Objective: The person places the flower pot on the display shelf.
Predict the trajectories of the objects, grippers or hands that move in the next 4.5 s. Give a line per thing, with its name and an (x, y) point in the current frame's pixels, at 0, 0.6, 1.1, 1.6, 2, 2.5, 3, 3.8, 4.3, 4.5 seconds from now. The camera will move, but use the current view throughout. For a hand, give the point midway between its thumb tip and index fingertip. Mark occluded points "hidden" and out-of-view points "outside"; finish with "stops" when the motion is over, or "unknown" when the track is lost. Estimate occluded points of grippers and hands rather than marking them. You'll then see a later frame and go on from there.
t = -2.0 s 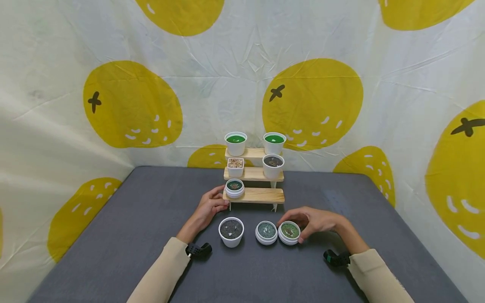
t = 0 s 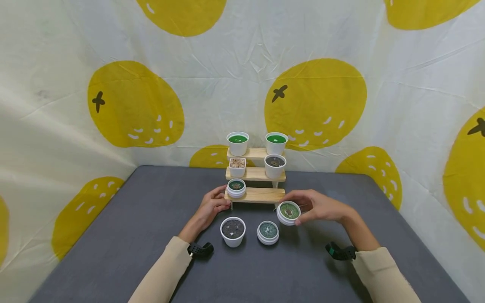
small round white pot with olive-green filling: (289, 213) (283, 197) (278, 191) stops
right hand: (292, 214) (285, 198) (281, 192) stops

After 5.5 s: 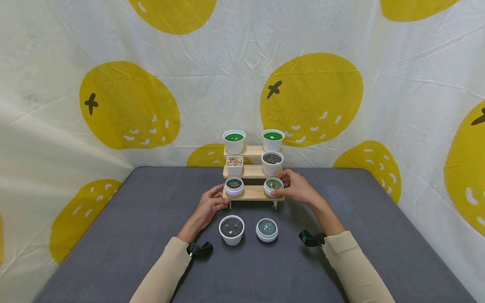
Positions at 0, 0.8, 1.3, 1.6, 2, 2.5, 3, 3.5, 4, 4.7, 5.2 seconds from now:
right hand: (280, 187) (280, 187) (280, 186) (280, 186) (281, 186) (281, 187) (281, 187) (281, 187) (281, 187) (286, 186) (274, 209)

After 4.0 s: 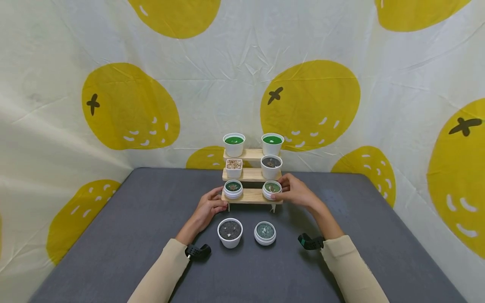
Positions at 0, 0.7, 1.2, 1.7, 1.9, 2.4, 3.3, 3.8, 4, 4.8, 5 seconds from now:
small round white pot with blue-gray filling: (264, 233) (264, 233) (264, 233) (264, 233) (265, 233) (264, 232) (262, 221) (260, 206) (261, 196) (254, 178) (253, 177)
right hand: (280, 191) (284, 189) (272, 212) (269, 233) (267, 235) (267, 235) (264, 224) (262, 207) (263, 196) (258, 175) (257, 175)

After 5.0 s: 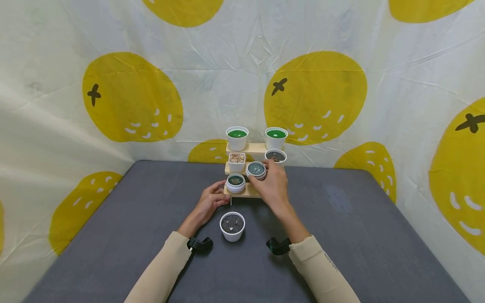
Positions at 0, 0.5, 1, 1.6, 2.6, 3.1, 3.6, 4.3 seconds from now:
small round white pot with blue-gray filling: (256, 172) (255, 169) (253, 165) stops
tapered white pot with dark gray filling: (233, 226) (233, 226) (233, 226) (233, 226) (233, 226) (233, 226) (237, 217) (250, 199)
right hand: (260, 169) (260, 170) (262, 170) (258, 173) (239, 217) (236, 225) (239, 217) (252, 197)

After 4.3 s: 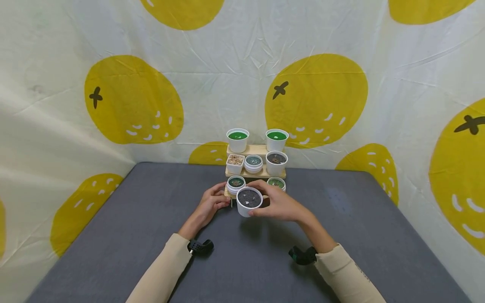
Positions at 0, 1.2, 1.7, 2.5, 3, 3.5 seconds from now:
tapered white pot with dark gray filling: (249, 201) (257, 183) (256, 183) (256, 185) (256, 186) hidden
right hand: (252, 200) (260, 180) (259, 182) stops

